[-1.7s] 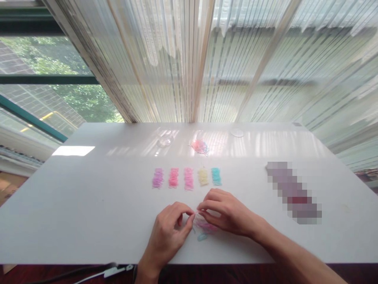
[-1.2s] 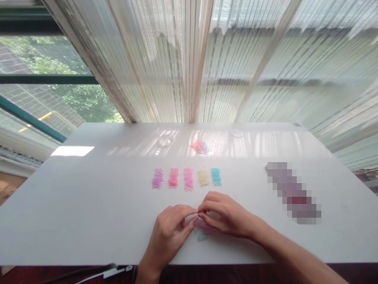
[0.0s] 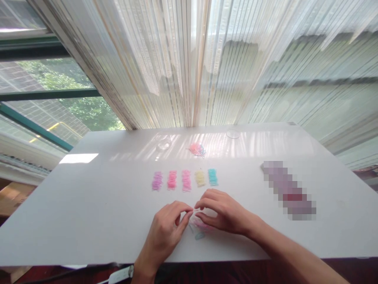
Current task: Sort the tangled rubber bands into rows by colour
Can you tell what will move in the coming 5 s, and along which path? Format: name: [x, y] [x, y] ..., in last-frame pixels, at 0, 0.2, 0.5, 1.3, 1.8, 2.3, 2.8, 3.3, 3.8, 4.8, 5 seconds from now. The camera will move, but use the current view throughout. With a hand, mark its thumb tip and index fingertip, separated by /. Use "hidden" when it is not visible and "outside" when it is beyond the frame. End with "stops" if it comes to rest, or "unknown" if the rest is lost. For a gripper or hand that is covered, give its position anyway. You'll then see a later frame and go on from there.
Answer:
coral pink rubber band: [194, 211] [194, 210] [193, 209] [171, 187] [172, 188] hidden hidden hidden hidden hidden hidden
left hand: [190, 213]/[193, 213] [190, 213]/[193, 213] [187, 211]/[189, 213] [166, 188]/[168, 187] [186, 216]/[192, 211] [191, 216]/[195, 218] stops
right hand: [198, 212]/[197, 213] [198, 210]/[198, 214] [199, 208]/[198, 212] [200, 206]/[199, 211] [207, 208]/[205, 211] [202, 220]/[204, 221] [200, 215]/[199, 215] [201, 212]/[200, 216] [200, 215]/[200, 218] stops

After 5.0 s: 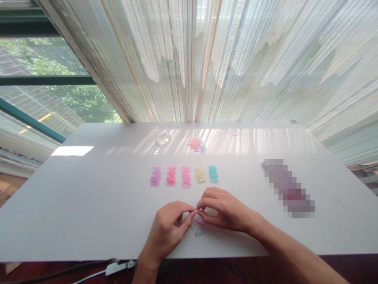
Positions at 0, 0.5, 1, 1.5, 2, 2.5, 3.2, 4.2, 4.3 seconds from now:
pale yellow rubber band: [196, 211] [196, 210] [196, 208] [195, 210] [198, 204] [203, 183] [202, 181] hidden hidden
left hand: [192, 213]/[195, 213] [191, 212]/[193, 213] [191, 212]/[193, 214] [191, 212]/[193, 215] [190, 210]/[192, 212] [190, 209]/[193, 211] [190, 209]/[193, 212] [186, 220]/[190, 221] [185, 219]/[189, 221]
right hand: [198, 212]/[199, 213] [198, 214]/[197, 212] [200, 209]/[200, 213] [197, 213]/[198, 213] [204, 202]/[202, 206] [209, 185]/[206, 187] [209, 179]/[207, 180] [206, 227]/[206, 225] [206, 225]/[207, 225]

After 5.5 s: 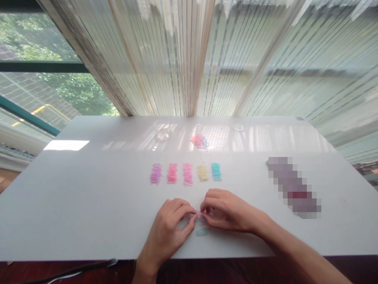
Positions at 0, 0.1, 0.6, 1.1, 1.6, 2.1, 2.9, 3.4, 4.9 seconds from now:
pink rubber band: [199, 214] [199, 214] [200, 212] [201, 213] [205, 209] [199, 211] [200, 214] [200, 212] [192, 197]
left hand: [192, 214]/[195, 217] [192, 215]/[195, 217] [192, 215]/[196, 217] [192, 214]/[198, 212] [194, 214]/[198, 214] [193, 213]/[197, 214] [194, 215]/[199, 215] [194, 214]/[197, 214] [187, 198]/[189, 200]
right hand: [204, 216]/[204, 217] [204, 216]/[205, 217] [207, 214]/[209, 216] [207, 216]/[208, 218] [213, 206]/[214, 209] [204, 213]/[204, 215] [206, 217]/[205, 218] [206, 215]/[202, 216] [198, 195]/[197, 200]

